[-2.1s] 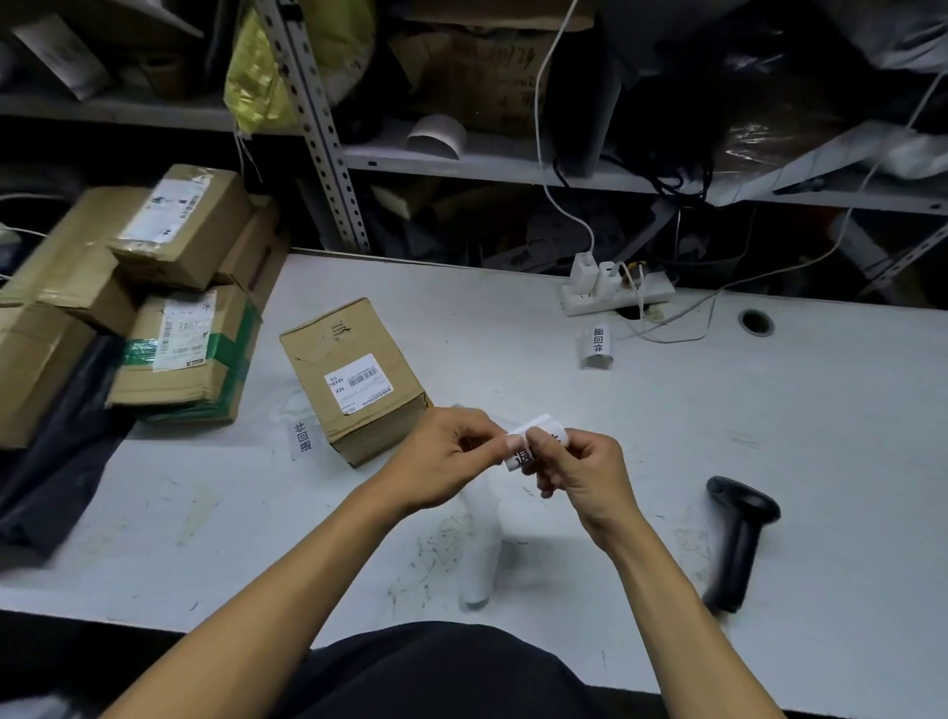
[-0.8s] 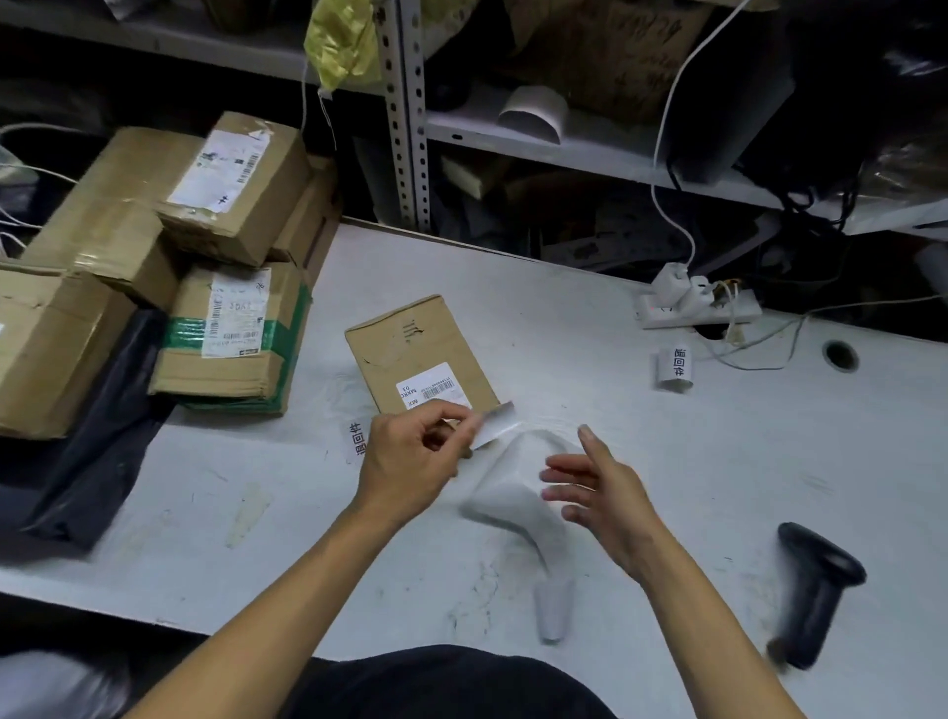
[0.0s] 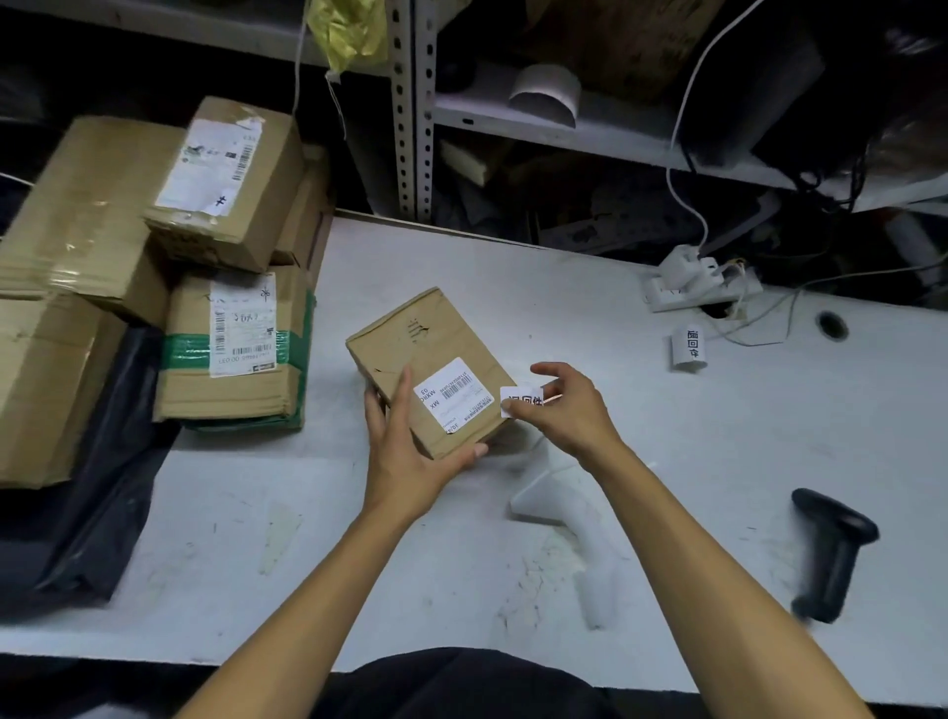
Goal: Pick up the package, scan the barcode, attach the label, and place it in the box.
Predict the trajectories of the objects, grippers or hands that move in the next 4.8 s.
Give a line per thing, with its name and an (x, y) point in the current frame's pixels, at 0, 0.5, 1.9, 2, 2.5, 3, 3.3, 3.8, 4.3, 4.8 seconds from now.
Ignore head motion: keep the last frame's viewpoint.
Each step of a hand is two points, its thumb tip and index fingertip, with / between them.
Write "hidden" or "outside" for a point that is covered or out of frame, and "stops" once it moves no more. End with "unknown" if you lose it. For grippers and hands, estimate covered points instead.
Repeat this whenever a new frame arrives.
brown cardboard box with small barcode label: (434, 374) (524, 356) outside outside outside outside outside outside hidden hidden
white sticker with black characters: (521, 400) (596, 445) outside outside outside outside outside hidden hidden hidden
left hand: (487, 449)/(409, 361) (547, 437)/(504, 334) outside outside outside outside outside outside outside outside
right hand: (506, 401)/(530, 367) (579, 434)/(596, 418) outside outside outside outside outside outside outside outside

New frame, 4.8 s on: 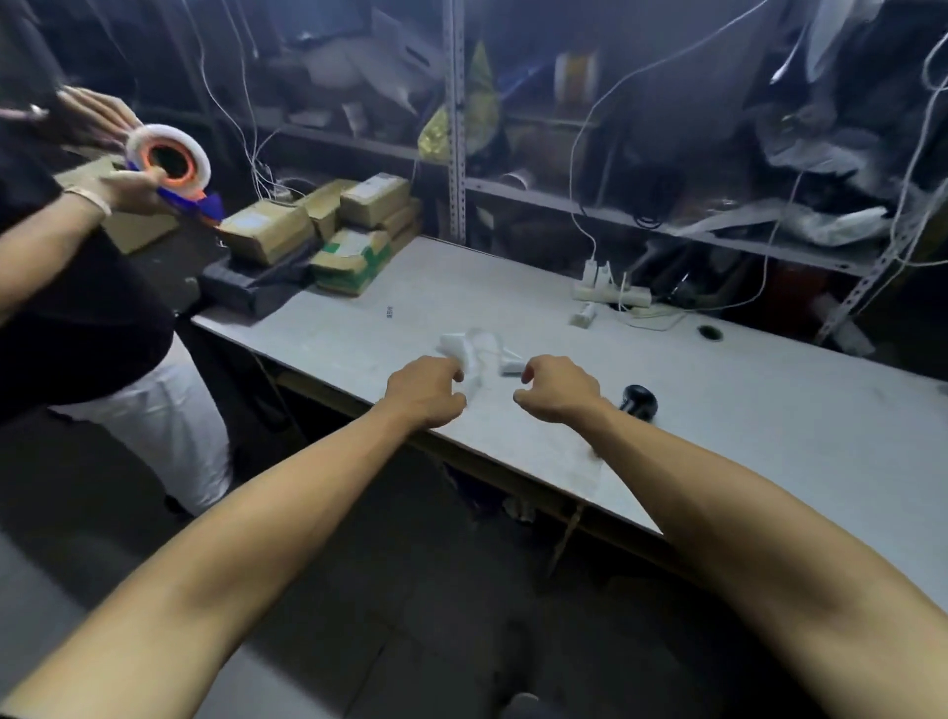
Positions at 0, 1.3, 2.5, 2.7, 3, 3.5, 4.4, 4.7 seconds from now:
small cardboard box with long white label: (375, 199) (369, 176) (504, 296) (506, 282) (495, 270) (485, 276) (471, 278) (471, 278)
black handheld barcode scanner: (635, 403) hidden (624, 417) (615, 385) (535, 249) (524, 234) (576, 386) (578, 379)
white strip of label backing paper: (477, 356) (477, 356) (477, 356) (477, 356) (477, 356) (477, 356) (473, 375) (504, 348)
left hand: (460, 391)/(460, 374) (372, 210)/(350, 183) (479, 291)/(480, 302) (478, 283)/(481, 291) (473, 273)/(474, 276) (460, 277)/(461, 282) (506, 359)/(541, 356) (523, 333)/(541, 318)
right hand: (524, 393)/(525, 386) (420, 227)/(426, 230) (599, 396)/(621, 426) (601, 370)/(600, 384) (519, 242)/(521, 250) (506, 222)/(513, 235) (562, 366)/(569, 380) (542, 334)/(542, 337)

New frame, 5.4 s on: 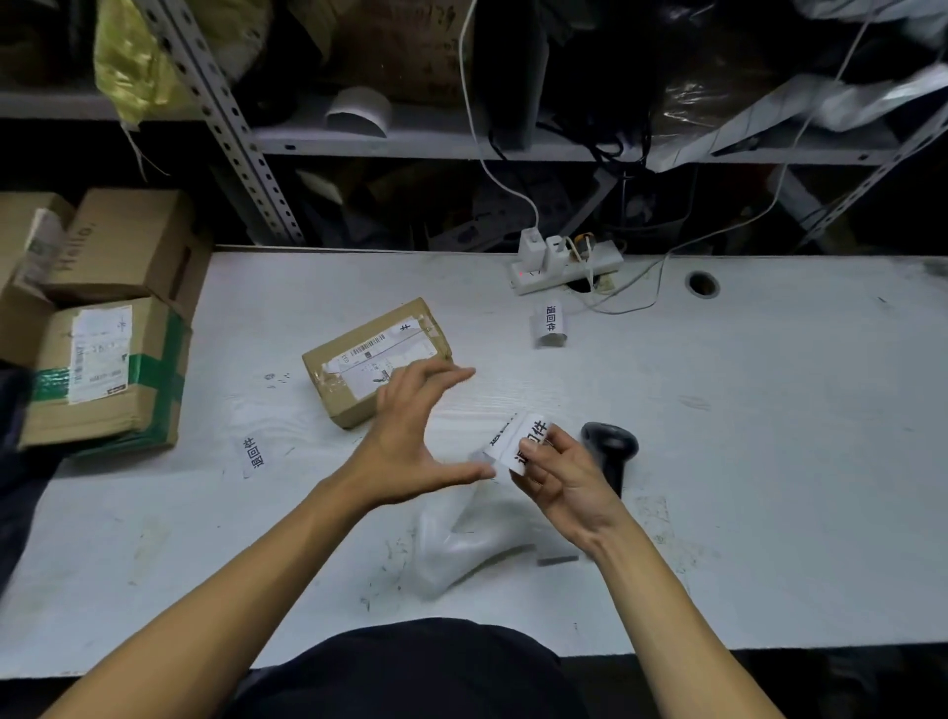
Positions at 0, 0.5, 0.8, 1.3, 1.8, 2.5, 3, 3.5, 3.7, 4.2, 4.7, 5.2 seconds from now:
small cardboard box with long white label: (376, 360) (376, 360) (376, 360) (380, 345) (422, 342) outside outside outside outside outside outside outside
white strip of label backing paper: (474, 519) (502, 543) (509, 514) (515, 533) stops
white sticker with black characters: (527, 442) (500, 456) (417, 399) (425, 352) (449, 359) outside outside outside outside outside outside outside
left hand: (490, 469)/(476, 378) (474, 456)/(483, 451) (410, 403)/(415, 409) (405, 381)/(384, 319) (417, 386)/(374, 314) outside outside outside outside outside outside outside
right hand: (518, 444)/(515, 426) (492, 461)/(498, 442) (491, 448)/(523, 427) (426, 356)/(428, 361) (410, 367)/(448, 363) outside outside outside outside outside outside outside

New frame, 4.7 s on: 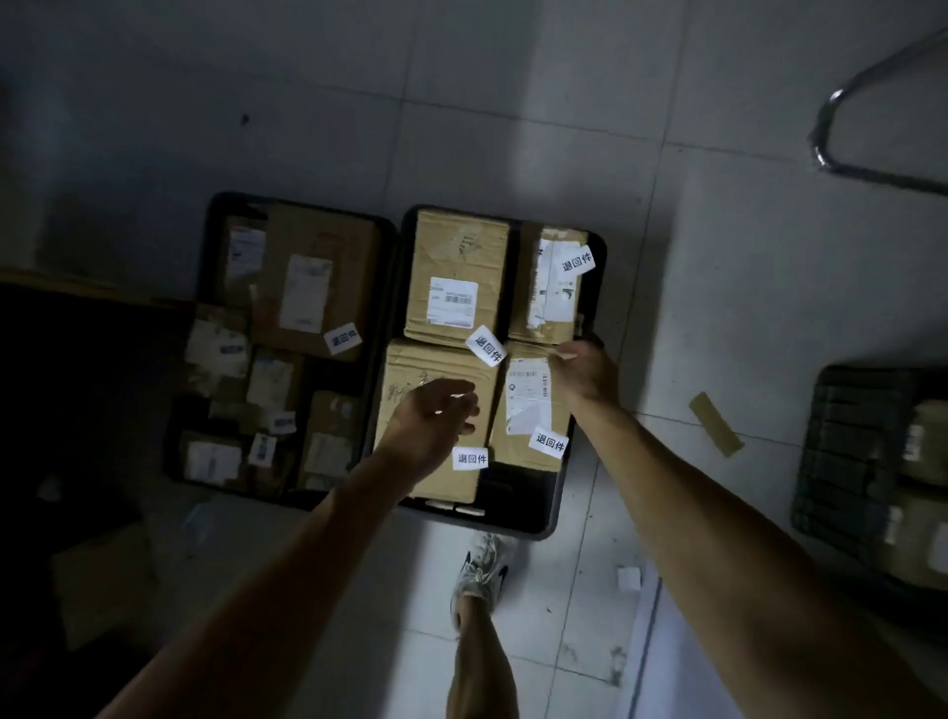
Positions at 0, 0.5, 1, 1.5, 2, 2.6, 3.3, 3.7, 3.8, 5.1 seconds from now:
left hand: (463, 405)/(471, 399) outside unknown
right hand: (549, 358)/(552, 354) outside unknown

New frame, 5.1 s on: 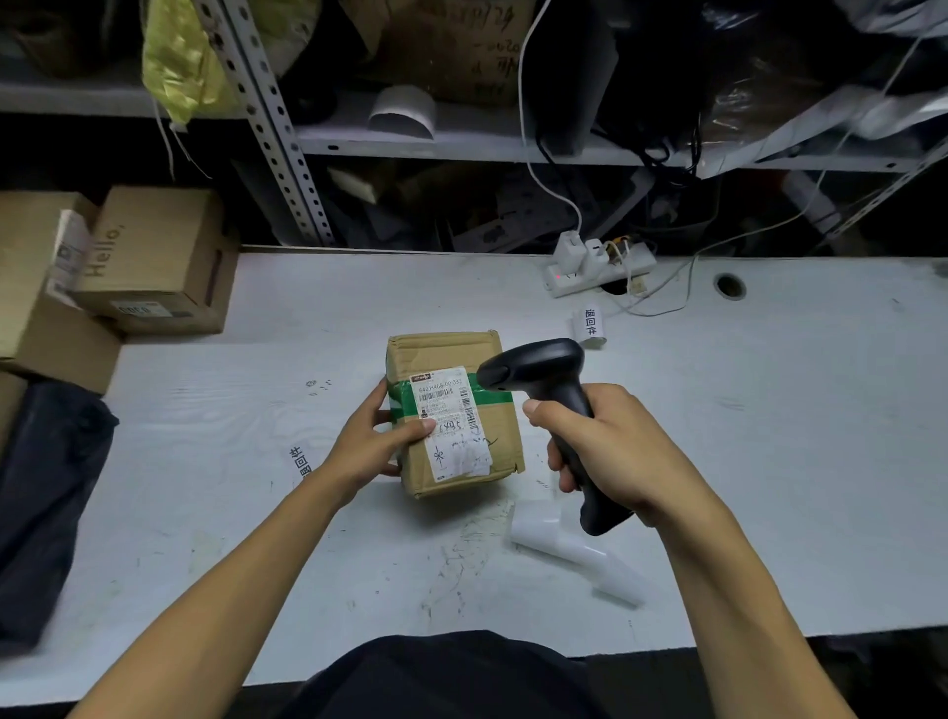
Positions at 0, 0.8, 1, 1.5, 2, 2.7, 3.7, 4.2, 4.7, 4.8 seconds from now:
cardboard box with green tape: (453, 412) (446, 407) (446, 407) (446, 407) (446, 407) (446, 407) (457, 407) (870, 491) outside outside
black handheld barcode scanner: (560, 415) (685, 506) (692, 496) (691, 506) stops
white strip of label backing paper: (570, 546) (570, 546) (576, 541) (590, 480) (594, 518) (565, 523) (577, 528) stops
white sticker with black characters: hidden hidden hidden (650, 482) (625, 475) (535, 432) (511, 443) (922, 570) outside outside
left hand: (429, 419)/(398, 373) (600, 493)/(599, 427) (604, 476)/(615, 434) (627, 502)/(604, 462) (586, 494)/(597, 444) (516, 429)/(522, 430) (457, 463)/(408, 386) (840, 560)/(810, 441) outside outside
right hand: (530, 402)/(545, 438) (678, 491)/(705, 505) (683, 515)/(709, 496) (635, 462)/(627, 463) (630, 454)/(622, 462) (595, 451)/(611, 450) (476, 465)/(499, 436) (861, 571)/(898, 538) outside outside

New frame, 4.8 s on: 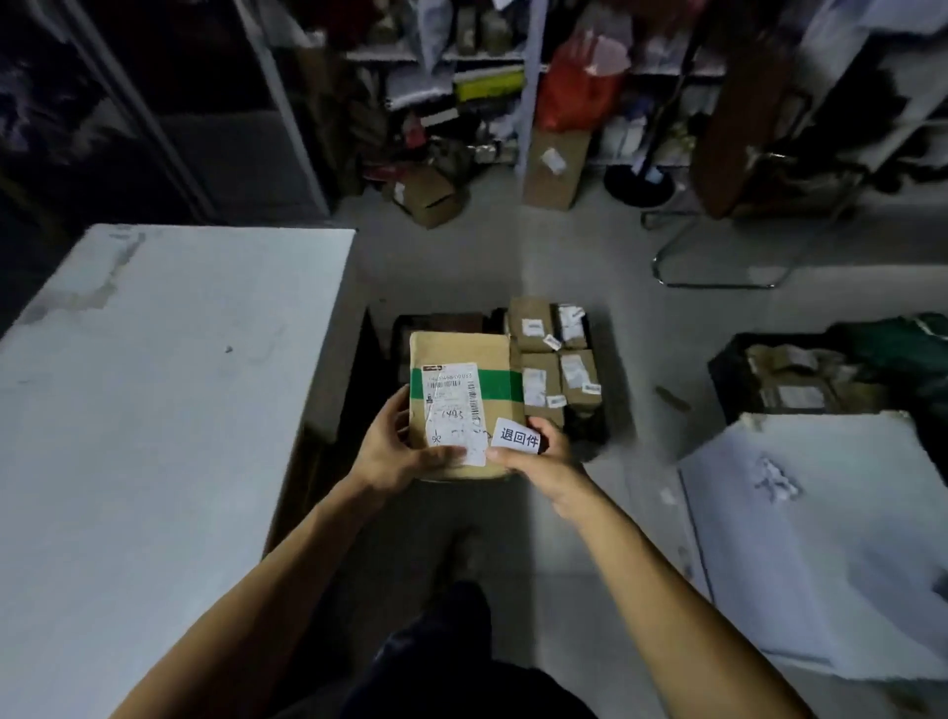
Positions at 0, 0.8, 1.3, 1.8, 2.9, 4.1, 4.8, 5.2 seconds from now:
cardboard box with green tape: (465, 405) (625, 333) (588, 309) (586, 298) hidden hidden hidden hidden
white sticker with black characters: (517, 437) (656, 347) (608, 323) (602, 316) hidden hidden hidden hidden
left hand: (462, 463)/(427, 393) (608, 349)/(591, 339) (575, 316)/(574, 317) (578, 319)/(571, 318) (241, 689)/(216, 701) unknown
right hand: (486, 457)/(520, 422) (640, 365)/(649, 359) (597, 335)/(605, 326) (602, 334)/(606, 329) (289, 564)/(269, 561) unknown

